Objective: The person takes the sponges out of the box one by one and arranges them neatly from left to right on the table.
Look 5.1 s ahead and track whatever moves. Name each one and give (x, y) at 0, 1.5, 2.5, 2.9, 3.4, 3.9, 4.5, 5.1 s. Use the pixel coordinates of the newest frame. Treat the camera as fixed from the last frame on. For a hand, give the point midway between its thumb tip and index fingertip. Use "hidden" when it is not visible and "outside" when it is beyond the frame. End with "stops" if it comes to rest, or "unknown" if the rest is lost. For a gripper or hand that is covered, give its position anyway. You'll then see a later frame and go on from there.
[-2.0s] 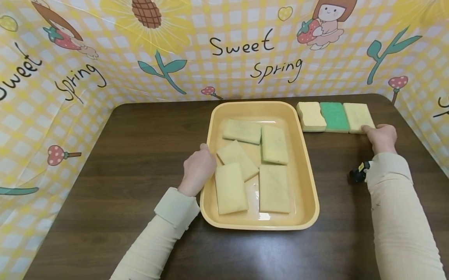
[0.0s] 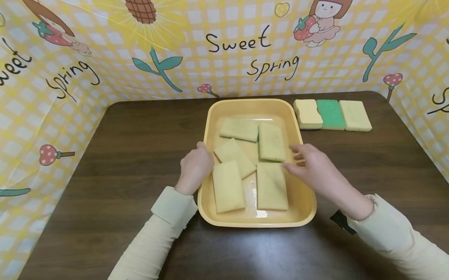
yellow sponge: (272, 186) (271, 185) (269, 184) (271, 182) (289, 155) (319, 135) (322, 142) (316, 147)
right hand: (278, 155) (267, 181) (268, 173) (270, 169) (293, 147) (326, 129) (326, 138) (319, 145)

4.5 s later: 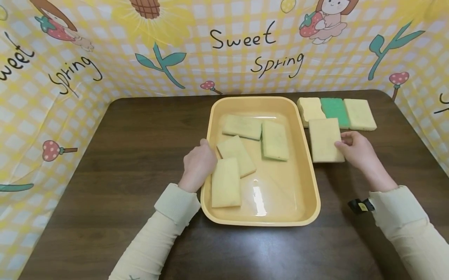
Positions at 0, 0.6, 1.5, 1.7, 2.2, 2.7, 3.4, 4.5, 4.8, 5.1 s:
right hand: (330, 137) (323, 144) (322, 144) (323, 144) (323, 144) (325, 136) (296, 136) (244, 184) (240, 189) (237, 193)

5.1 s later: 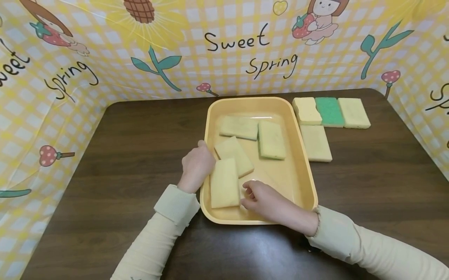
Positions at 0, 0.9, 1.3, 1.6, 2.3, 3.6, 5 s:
yellow sponge: (225, 183) (225, 183) (224, 183) (225, 180) (229, 173) (270, 146) (349, 134)
right hand: (235, 193) (233, 205) (232, 203) (231, 197) (233, 186) (280, 161) (350, 149)

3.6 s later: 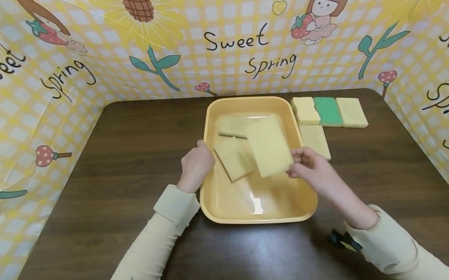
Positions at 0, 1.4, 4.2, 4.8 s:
yellow sponge: (269, 145) (347, 134) (339, 142) (341, 142)
right hand: (280, 160) (348, 148) (347, 149) (338, 130)

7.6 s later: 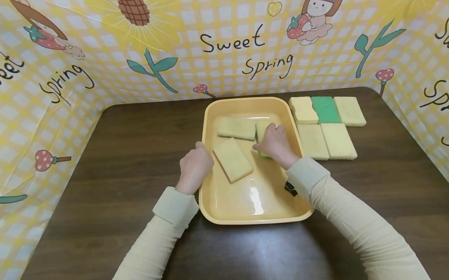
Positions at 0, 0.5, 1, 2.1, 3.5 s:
yellow sponge with green scouring side: (269, 138) (268, 138) (268, 138) (275, 131) (288, 118)
right hand: (252, 140) (255, 143) (258, 142) (265, 136) (291, 116)

